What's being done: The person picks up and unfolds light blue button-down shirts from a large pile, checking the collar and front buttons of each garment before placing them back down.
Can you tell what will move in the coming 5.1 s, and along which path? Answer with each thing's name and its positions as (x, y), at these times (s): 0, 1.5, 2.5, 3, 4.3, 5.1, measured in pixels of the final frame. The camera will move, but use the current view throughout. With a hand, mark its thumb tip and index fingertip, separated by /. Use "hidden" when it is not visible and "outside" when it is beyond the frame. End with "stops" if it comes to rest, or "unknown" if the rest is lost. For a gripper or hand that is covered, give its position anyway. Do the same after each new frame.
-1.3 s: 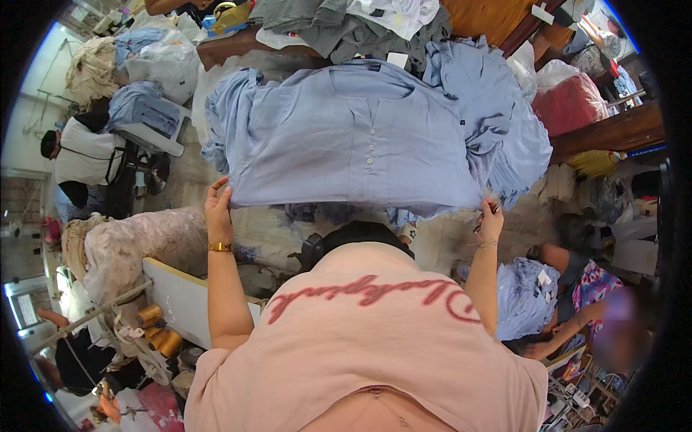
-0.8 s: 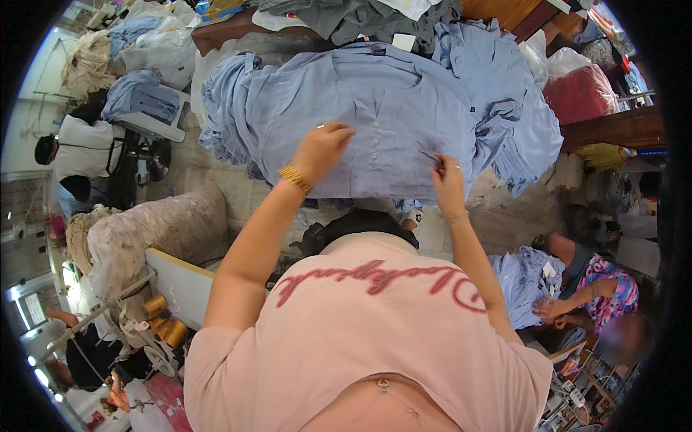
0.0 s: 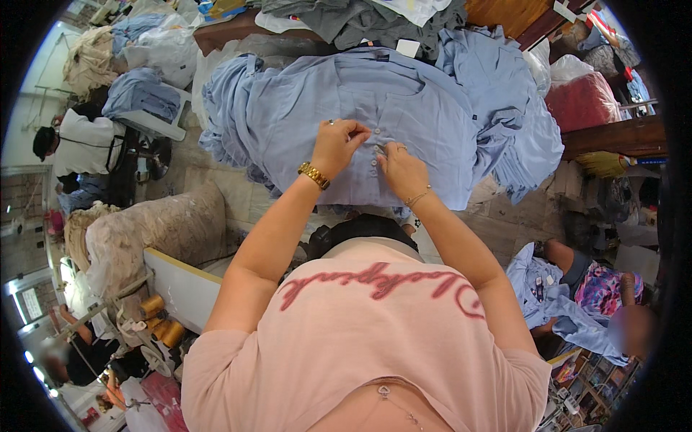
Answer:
light blue button-down shirt: (362, 124) (372, 131) (377, 128) (373, 138) (376, 145) (377, 146)
small metal thread snips: (382, 150) (410, 160) (411, 119) (386, 103) hidden hidden
left hand: (367, 136)/(365, 134) (379, 96)/(377, 91) (411, 181)/(406, 179) (370, 137)/(365, 126) (366, 124)/(361, 124) (359, 120)/(356, 121)
right hand: (381, 158)/(391, 153) (411, 167)/(409, 155) (410, 124)/(403, 118) (386, 112)/(377, 108) (378, 127)/(380, 127) (379, 127)/(381, 127)

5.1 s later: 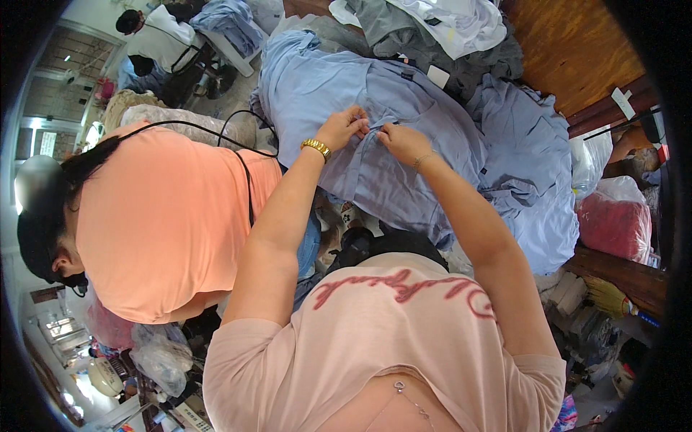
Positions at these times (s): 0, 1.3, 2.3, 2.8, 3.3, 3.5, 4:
light blue button-down shirt: (370, 149) (375, 141) (373, 134) (376, 139) (369, 60) (336, 55) (346, 140)
small metal thread snips: hidden hidden hidden (427, 261) (560, 237) (551, 263) (510, 342)
left hand: (365, 121)/(365, 121) (372, 107)/(368, 102) (279, 133)/(278, 130) (270, 129)/(272, 132) (182, 23)/(196, 14) (146, 28)/(158, 17) (194, 31)/(187, 15)
right hand: (379, 134)/(385, 136) (419, 126)/(420, 117) (450, 239)/(451, 232) (431, 247)/(435, 252) (554, 216)/(553, 226) (548, 229)/(546, 237) (514, 315)/(515, 311)

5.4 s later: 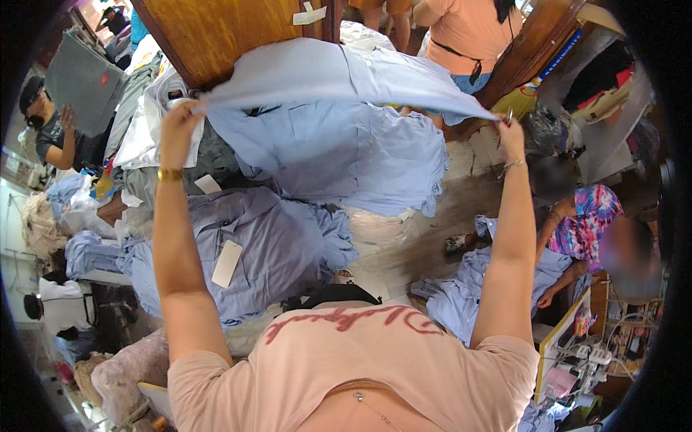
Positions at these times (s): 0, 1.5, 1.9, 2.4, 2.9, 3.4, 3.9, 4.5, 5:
light blue button-down shirt: (341, 86) (325, 151) stops
light blue button-down shirt: (238, 248) (209, 260) (191, 275) (192, 279) (191, 280) (161, 296) (156, 286) (162, 277) (165, 277)
small metal thread snips: (508, 118) hidden (331, 257) (365, 279) hidden hidden hidden hidden hidden
left hand: (201, 116)/(203, 107) (185, 258)/(177, 247) (137, 265)/(132, 257) (162, 297)/(161, 300) (151, 298)/(153, 295) (146, 304)/(150, 301) (156, 299)/(160, 296) (159, 302)/(164, 304) (160, 304)/(169, 305)
right hand: (501, 123)/(498, 118) (321, 242)/(325, 240) (322, 240)/(324, 239) (361, 257)/(361, 265) (368, 254)/(367, 261) (186, 253)/(185, 249) (156, 291)/(168, 290) (164, 288)/(175, 289) (162, 291)/(171, 289)

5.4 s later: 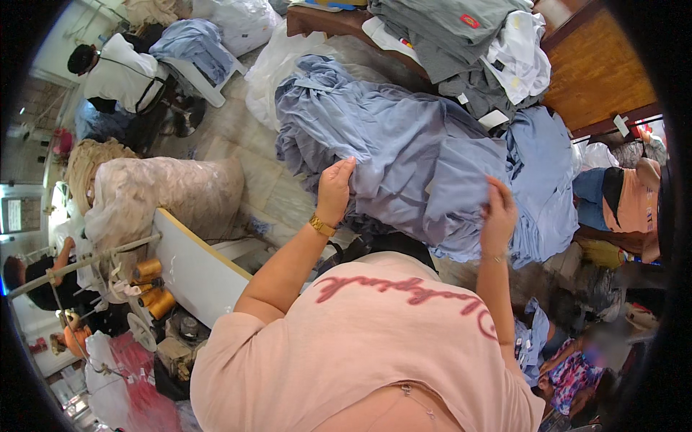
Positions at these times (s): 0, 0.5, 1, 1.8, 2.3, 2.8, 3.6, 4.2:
light blue button-down shirt: (416, 167) (443, 174) (463, 185) (474, 195) (473, 187) (470, 178) stops
small metal thread snips: hidden (514, 286) (505, 217) hidden hidden (492, 220) (494, 217) (499, 216)
left hand: (353, 159)/(362, 168) (344, 132)/(343, 137) (464, 151)/(472, 137) (459, 153)/(461, 144) (470, 148)/(467, 140) (477, 194)/(485, 193) (480, 193)/(483, 194) (483, 186)/(484, 184)
right hand: (492, 189)/(488, 182) (526, 269)/(526, 262) (502, 213)/(506, 194) (491, 215)/(490, 192) (489, 217)/(485, 197) (491, 223)/(488, 205) (493, 219)/(489, 205) (498, 219)/(494, 204)

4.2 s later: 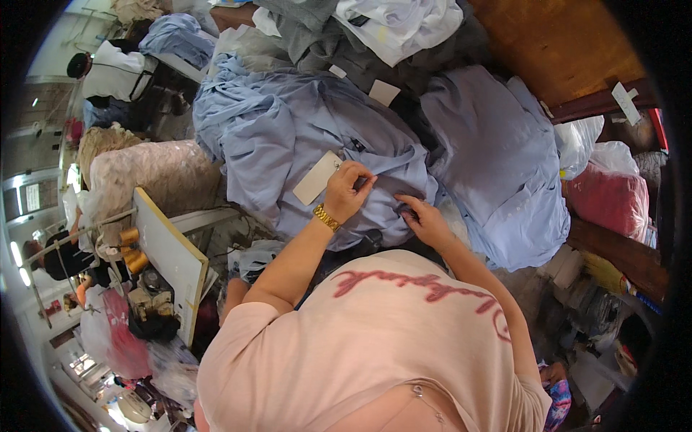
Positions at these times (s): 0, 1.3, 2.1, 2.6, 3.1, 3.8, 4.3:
light blue button-down shirt: (335, 162) (359, 197) (290, 229) (141, 171) (301, 169) (324, 170) (311, 174)
small metal thread snips: (409, 213) (609, 258) hidden hidden hidden hidden (339, 174)
left hand: (366, 176)/(363, 173) (88, 79)/(98, 68) (61, 128)/(49, 72) (91, 123)/(91, 104) (189, 178)/(191, 173) (331, 185)/(326, 175) (317, 162)/(315, 163)
right hand: (407, 215)/(402, 197) (634, 237)/(638, 222) unknown

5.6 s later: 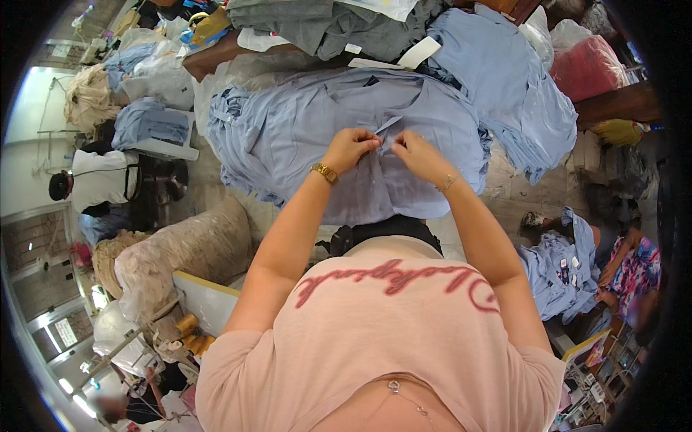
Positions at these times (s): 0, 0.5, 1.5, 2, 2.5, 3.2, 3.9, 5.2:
small metal thread snips: hidden hidden (401, 105) (376, 105) (376, 100) (382, 100) (385, 139) hidden
left hand: (376, 145)/(375, 145) (377, 142)/(379, 143) (350, 119)/(349, 113) (347, 113)/(346, 110) (353, 112)/(353, 107) (353, 153)/(355, 151) (357, 155)/(359, 152) (268, 161)/(249, 144)
right hand: (393, 145)/(398, 143) (387, 153)/(392, 152) (400, 115)/(396, 104) (369, 113)/(371, 102) (367, 107)/(371, 110) (371, 103)/(377, 101) (387, 145)/(386, 138) (417, 119)/(411, 108)

